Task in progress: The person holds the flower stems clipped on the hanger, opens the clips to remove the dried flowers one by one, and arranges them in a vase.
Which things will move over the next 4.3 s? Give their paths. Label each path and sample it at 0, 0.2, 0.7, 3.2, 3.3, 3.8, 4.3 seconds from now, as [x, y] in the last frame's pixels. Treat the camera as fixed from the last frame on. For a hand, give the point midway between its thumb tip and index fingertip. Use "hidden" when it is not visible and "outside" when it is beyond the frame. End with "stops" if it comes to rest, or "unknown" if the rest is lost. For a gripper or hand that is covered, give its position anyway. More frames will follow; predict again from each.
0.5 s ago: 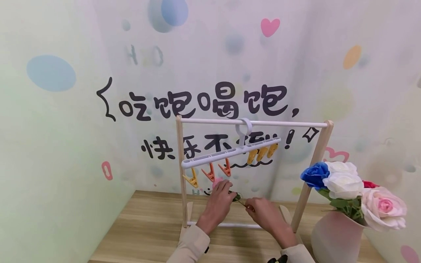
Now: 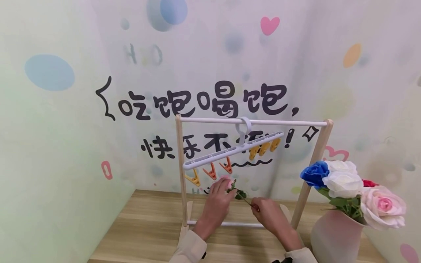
small pink rose with green stem: [237, 191] [239, 188] [250, 184] hidden outside [410, 156] [380, 181]
left hand: [230, 192] [219, 189] [185, 186] stops
right hand: [251, 208] [256, 208] [265, 205] unknown

